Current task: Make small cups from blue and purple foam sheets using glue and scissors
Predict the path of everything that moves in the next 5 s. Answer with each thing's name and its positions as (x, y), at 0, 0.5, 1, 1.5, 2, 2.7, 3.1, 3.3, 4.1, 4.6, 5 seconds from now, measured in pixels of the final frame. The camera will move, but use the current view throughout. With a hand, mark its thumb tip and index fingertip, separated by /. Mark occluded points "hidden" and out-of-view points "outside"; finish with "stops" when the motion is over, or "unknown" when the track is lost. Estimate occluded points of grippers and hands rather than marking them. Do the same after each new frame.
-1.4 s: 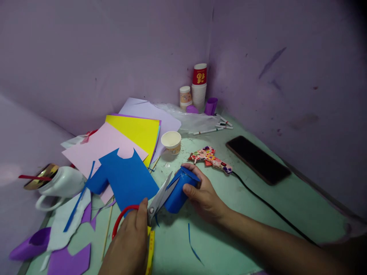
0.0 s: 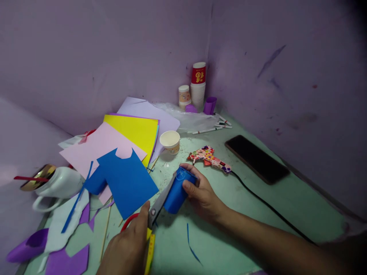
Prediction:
blue foam cup: (179, 191) (178, 186) (162, 197) (151, 202) (156, 202) (170, 193) (170, 196) (170, 196) (162, 194) (156, 191) (149, 214)
red and yellow scissors: (153, 213) (132, 198) (132, 195) stops
left hand: (139, 238)/(147, 204) (128, 206)/(125, 195) (154, 209)/(156, 223) (144, 210)/(147, 215) (161, 214)/(165, 208) (168, 206)/(165, 186) (171, 205)/(170, 193) (172, 207)/(171, 199) (171, 212)/(165, 188) (163, 207)/(159, 186) (156, 208)/(156, 192)
right hand: (182, 182)/(181, 167) (187, 175)/(179, 163) (177, 196)/(177, 176) (165, 200)/(173, 196) (169, 218)/(167, 184) (169, 212)/(164, 182) (166, 210)/(162, 189) (167, 212)/(163, 189) (166, 208)/(164, 180) (175, 180)/(176, 168) (169, 228)/(154, 193)

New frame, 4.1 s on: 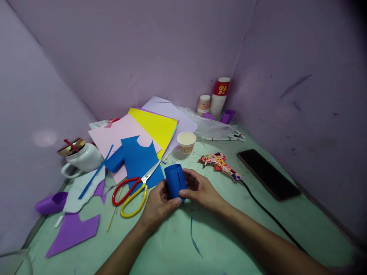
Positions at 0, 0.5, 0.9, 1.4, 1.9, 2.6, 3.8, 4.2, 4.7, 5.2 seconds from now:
blue foam cup: (175, 182) (171, 178) (166, 193) (169, 198) (195, 194) (186, 199) (180, 222) (177, 222) (182, 220) (180, 206)
left hand: (183, 198)/(177, 179) (176, 192)/(171, 176) (168, 192)/(168, 180) (171, 197)/(172, 178) (173, 208)/(177, 180) (172, 205)/(180, 187) (164, 182)/(183, 183) (164, 183)/(183, 183) (170, 185)/(178, 181) (166, 182)/(175, 181)
right hand: (177, 195)/(177, 172) (191, 172)/(190, 162) (185, 205)/(170, 179) (179, 202)/(173, 180) (211, 205)/(198, 165) (181, 195)/(175, 191) (180, 235)/(172, 241) (178, 235)/(169, 241) (174, 250)/(180, 208) (167, 225)/(171, 188)

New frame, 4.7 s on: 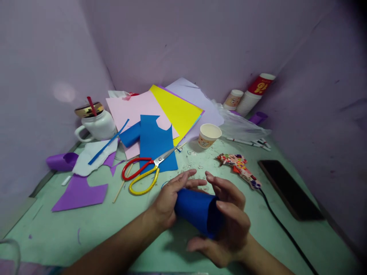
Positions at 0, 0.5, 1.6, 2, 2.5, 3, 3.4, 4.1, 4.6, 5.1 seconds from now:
blue foam cup: (198, 212) (195, 196) (201, 184) (204, 184) (198, 183) (196, 190) (195, 187) (182, 170) (182, 150) (184, 164)
small white paper cup: (209, 135) (209, 135) (209, 135) (209, 135) (209, 135) (209, 135) (209, 135) (209, 134) (210, 148) (208, 165)
left hand: (188, 173)/(195, 171) (183, 169)/(192, 170) (192, 183)/(186, 166) (170, 169)/(166, 160) (194, 188)/(186, 172) (201, 193)/(200, 177) (202, 195)/(199, 174) (190, 171)/(178, 160) (189, 149)/(178, 140) (193, 169)/(185, 157)
right hand: (194, 241)/(217, 201) (189, 214)/(194, 176) (198, 186)/(195, 171) (198, 189)/(200, 169) (187, 199)/(200, 163) (213, 202)/(199, 174) (212, 193)/(200, 173) (206, 141)/(221, 124) (202, 151)/(216, 134) (202, 173)/(211, 151)

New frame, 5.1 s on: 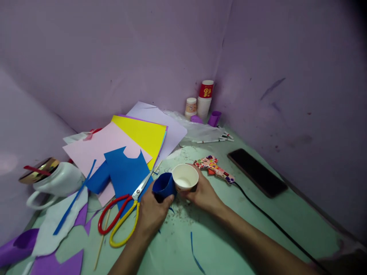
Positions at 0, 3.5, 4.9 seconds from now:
blue foam cup: (164, 188) (158, 181) (157, 182)
small white paper cup: (185, 180) (202, 145) (175, 152)
purple foam cup: (214, 118) (214, 118) (220, 99)
left hand: (171, 193)/(162, 180) (169, 188)/(162, 187) (164, 186)/(159, 186)
right hand: (181, 192)/(183, 166) (195, 156)/(201, 140) (226, 99)/(227, 101)

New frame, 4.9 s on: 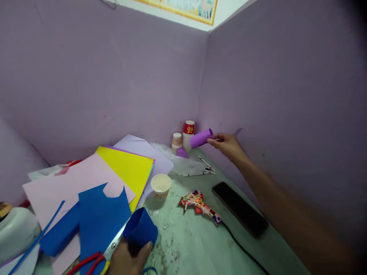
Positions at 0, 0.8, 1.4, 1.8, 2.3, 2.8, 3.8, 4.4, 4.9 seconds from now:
blue foam cup: (140, 230) (144, 233) (144, 233) (144, 233) (144, 233) (144, 233) (144, 233) (148, 237) (149, 244)
purple foam cup: (201, 138) outside outside outside outside (185, 245) (169, 223) (169, 227) (165, 232)
left hand: (148, 235)/(142, 235) (137, 271)/(149, 267) outside/(157, 273) (138, 270)/(156, 257) (140, 270)/(157, 257) (137, 271)/(129, 262) (154, 239)/(136, 218) (159, 251)/(149, 227) (151, 246)/(149, 244)
right hand: (206, 140)/(207, 141) outside outside/(168, 260) outside outside (183, 273)/(173, 219) (163, 248)/(166, 213) (165, 256)/(164, 209) (169, 241)/(159, 227)

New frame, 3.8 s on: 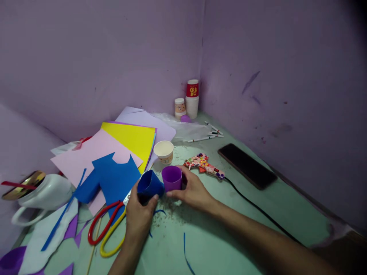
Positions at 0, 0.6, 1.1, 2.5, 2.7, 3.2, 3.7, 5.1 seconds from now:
blue foam cup: (150, 187) (153, 190) (153, 194) (151, 193) (151, 193) (153, 195) (150, 193) (157, 184)
purple foam cup: (172, 180) (172, 182) (168, 186) (170, 188) (171, 189) (170, 189) (169, 190) (181, 183)
left hand: (159, 191)/(144, 177) (163, 199)/(155, 184) (153, 195)/(155, 194) (147, 197)/(148, 191) (148, 197)/(149, 189) (152, 202)/(154, 186) (155, 203)/(153, 186) (118, 223)/(120, 197)
right hand: (166, 197)/(169, 172) (169, 202)/(167, 170) (169, 191)/(164, 183) (175, 195)/(164, 183) (175, 195)/(164, 182) (175, 200)/(164, 180) (172, 200)/(166, 180) (183, 171)/(170, 178)

